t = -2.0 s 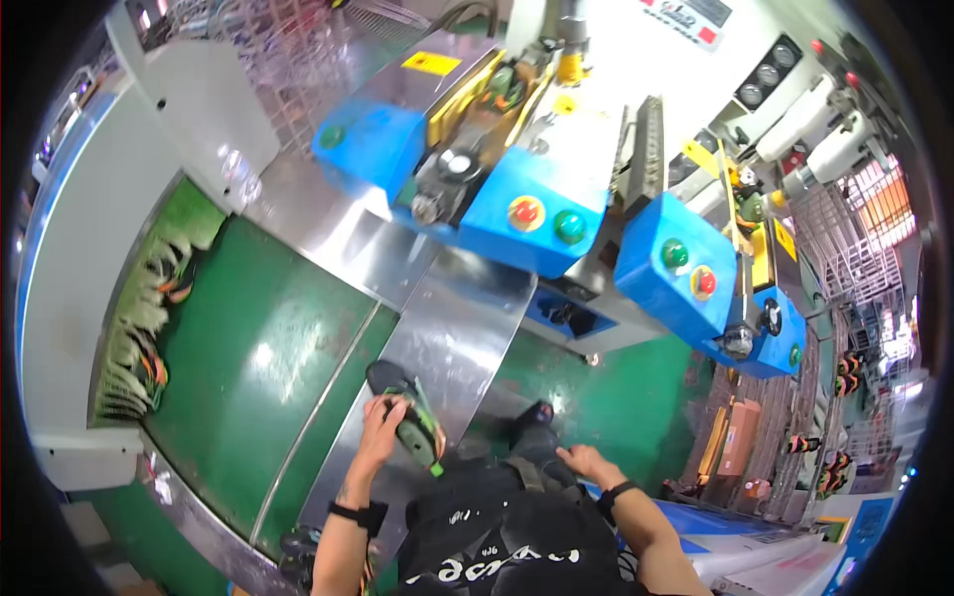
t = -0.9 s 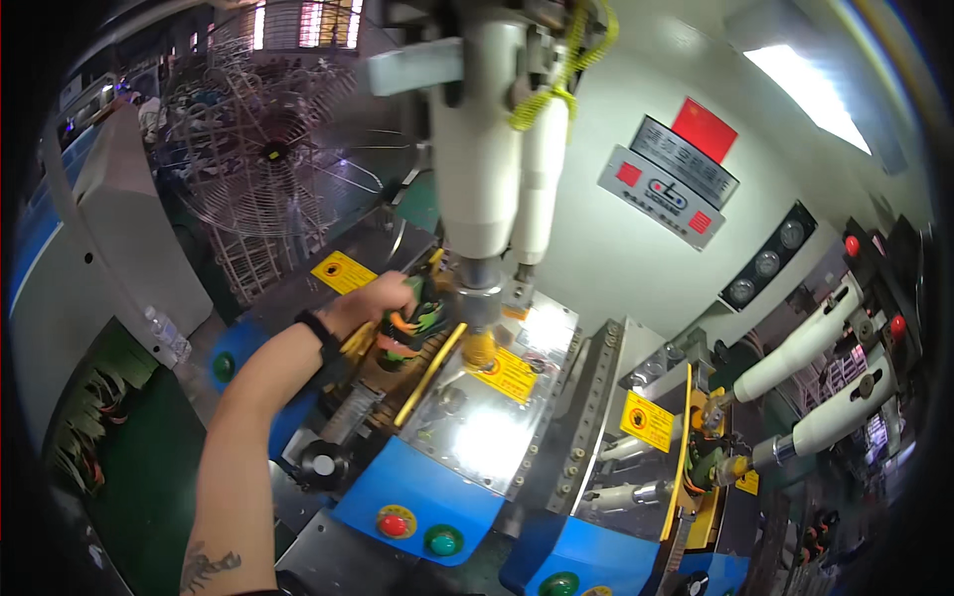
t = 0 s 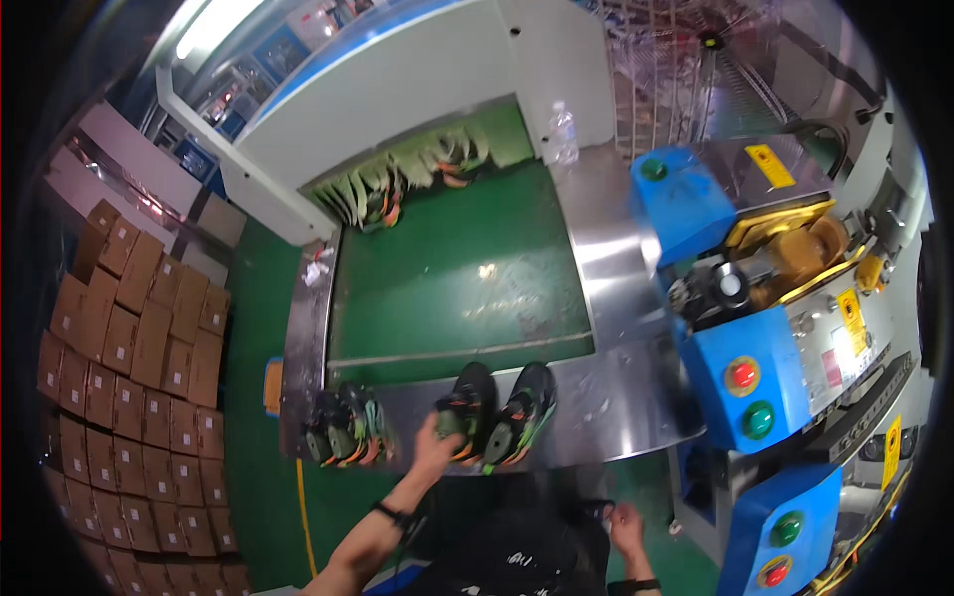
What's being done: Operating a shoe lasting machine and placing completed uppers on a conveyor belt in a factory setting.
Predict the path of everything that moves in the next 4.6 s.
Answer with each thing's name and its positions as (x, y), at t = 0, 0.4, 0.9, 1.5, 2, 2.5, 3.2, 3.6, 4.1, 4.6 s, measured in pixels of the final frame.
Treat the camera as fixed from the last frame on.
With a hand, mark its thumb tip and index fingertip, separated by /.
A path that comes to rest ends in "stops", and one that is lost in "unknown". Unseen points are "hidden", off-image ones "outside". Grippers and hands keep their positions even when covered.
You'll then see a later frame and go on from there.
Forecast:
black, green and orange sneaker: (522, 417) (522, 403) (493, 509) outside outside hidden hidden hidden hidden hidden
black, green and orange sneaker: (468, 410) (477, 398) (475, 441) outside outside hidden hidden hidden hidden hidden
black, green and orange sneaker: (452, 167) (452, 167) (452, 167) (452, 167) (452, 167) (452, 167) (465, 168) (491, 263) (437, 372) (508, 444)
left hand: (459, 442)/(449, 411) (465, 448)/(465, 407) (424, 427)/(472, 392) outside outside (467, 307)/(467, 290) (403, 306)/(391, 295) (399, 292)/(386, 290) (402, 343)/(462, 353) (459, 419)/(532, 417)
right hand: (611, 514)/(619, 505) (490, 449)/(538, 427) (451, 524)/(493, 512) outside outside (528, 425)/(553, 407) (459, 170)/(455, 151) (498, 262)/(507, 242) (507, 388)/(554, 342) (543, 489)/(568, 448)

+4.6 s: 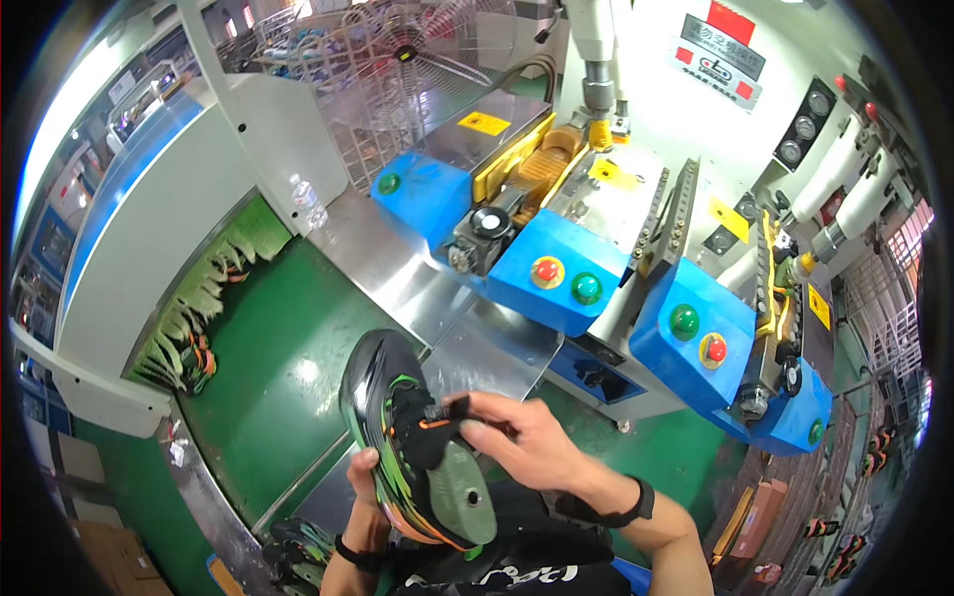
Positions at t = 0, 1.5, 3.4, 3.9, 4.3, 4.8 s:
black, green and orange sneaker: (417, 440) (479, 126) (546, 170) (551, 176) (539, 159) (539, 159)
left hand: (369, 454)/(419, 416) (490, 275)/(468, 266) (452, 315)/(436, 295) (449, 317)/(434, 294) (434, 295)/(419, 280) (461, 267)/(452, 258)
right hand: (467, 437)/(456, 399) (490, 110)/(511, 96) (550, 151)/(558, 150) (546, 161)/(564, 158) (486, 181)/(493, 151) (437, 231)/(435, 209)

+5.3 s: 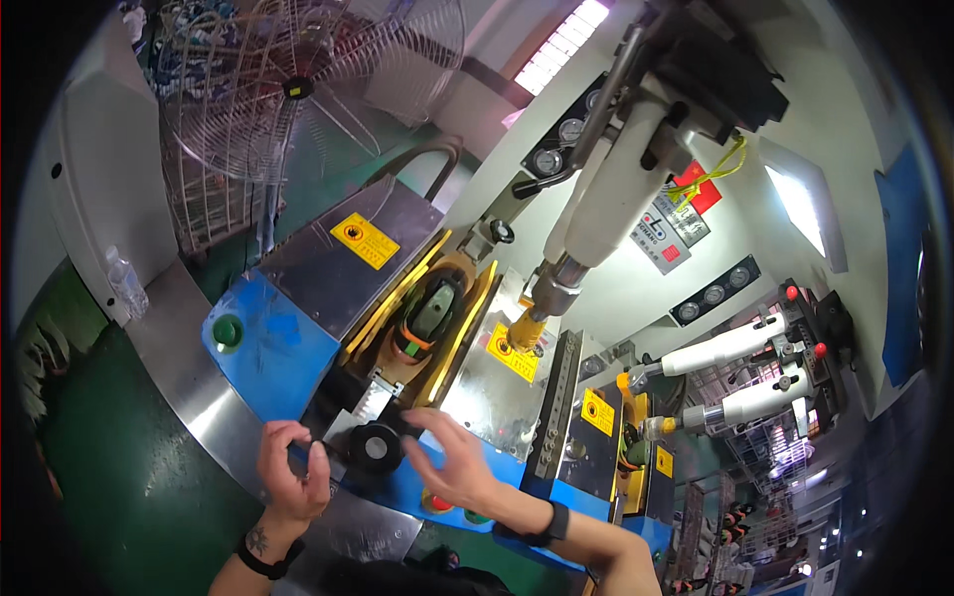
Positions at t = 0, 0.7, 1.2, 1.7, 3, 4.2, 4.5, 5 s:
left hand: (315, 447)/(304, 432) (390, 568)/(378, 557) outside outside/(186, 595) unknown
right hand: (411, 446)/(415, 415) (458, 570)/(479, 536) outside outside unknown

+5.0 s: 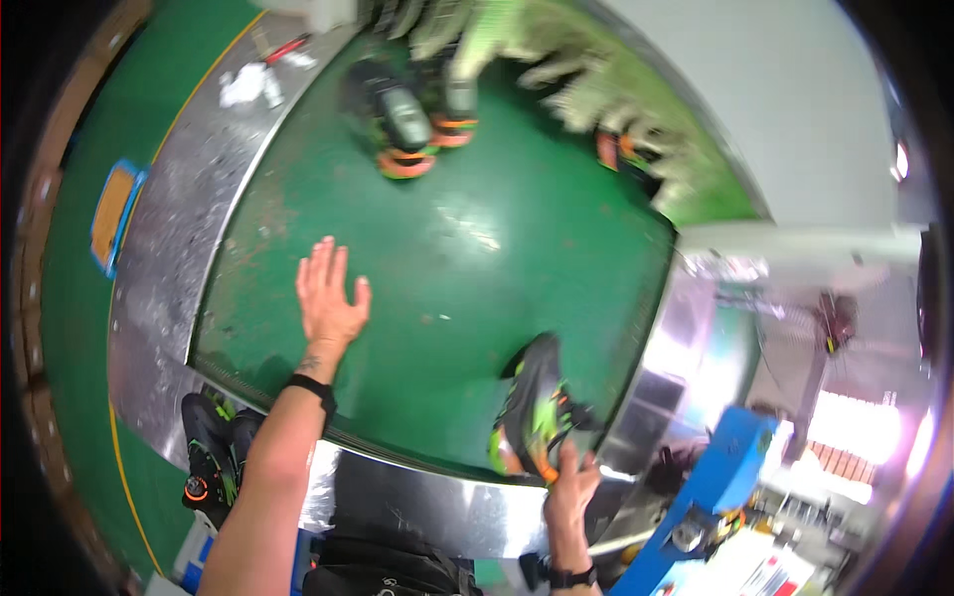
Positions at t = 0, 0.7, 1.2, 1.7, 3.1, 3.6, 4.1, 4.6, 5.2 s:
black, green and orange sneaker: (534, 410) outside outside outside outside hidden hidden hidden hidden
black, green and orange sneaker: outside outside outside outside outside (502, 592) (439, 514) (342, 521) (327, 519)
black, green and orange sneaker: (247, 444) (247, 444) (247, 444) (247, 444) (247, 444) (247, 444) (247, 444) (247, 444) (260, 470)
left hand: (359, 284)/(341, 251) outside outside outside outside/(558, 590) (490, 588)/(498, 573) (431, 529)/(428, 511) (346, 526)/(314, 503) (292, 512)/(248, 473)
right hand: (569, 444)/(566, 446) outside outside outside outside outside (476, 509)/(481, 486) (395, 514)/(390, 494) (329, 531)/(349, 493)

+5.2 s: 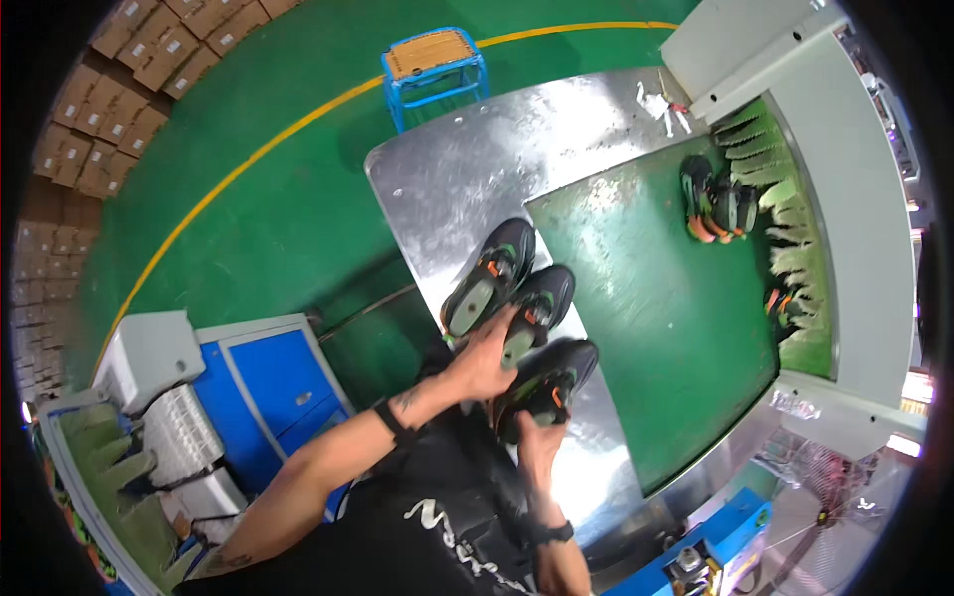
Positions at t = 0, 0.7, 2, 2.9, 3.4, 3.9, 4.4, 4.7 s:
black, green and orange sneaker: (546, 387) (575, 373) hidden hidden hidden (568, 386) (548, 364) (546, 359)
black, green and orange sneaker: (489, 279) (491, 279) hidden hidden hidden (529, 272) (535, 305) (545, 287)
left hand: (507, 367)/(509, 309) (446, 291)/(440, 248) (360, 145)/(363, 149) (474, 179)/(476, 181) (441, 153)/(443, 151) (448, 162)/(463, 135) (487, 287)/(512, 262) (487, 288)/(507, 270)
right hand: (518, 404)/(556, 385) (553, 353)/(578, 338) (564, 122)/(577, 122) (540, 123)/(544, 121) (536, 114)/(545, 115) (476, 297)/(484, 292) (497, 376)/(539, 385) (488, 383)/(537, 380)

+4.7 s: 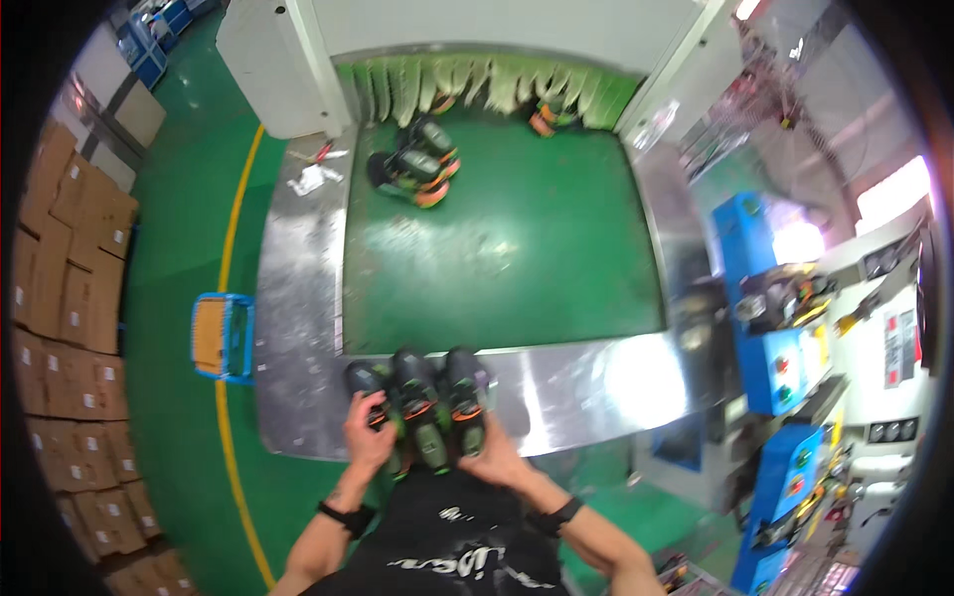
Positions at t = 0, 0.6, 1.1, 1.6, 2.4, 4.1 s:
black, green and orange sneaker: (407, 177) (407, 177) (412, 204) (654, 334) (779, 448) (809, 286)
left hand: (387, 421)/(379, 398) (427, 272)/(406, 245) (410, 267)/(398, 248) (618, 318)/(617, 288) (810, 353)/(803, 312) (724, 323)/(720, 290)
right hand: (463, 453)/(485, 408) (507, 296)/(515, 275) (432, 210)/(442, 194) (686, 388)/(691, 358) (773, 488)/(779, 467) (807, 277)/(814, 272)

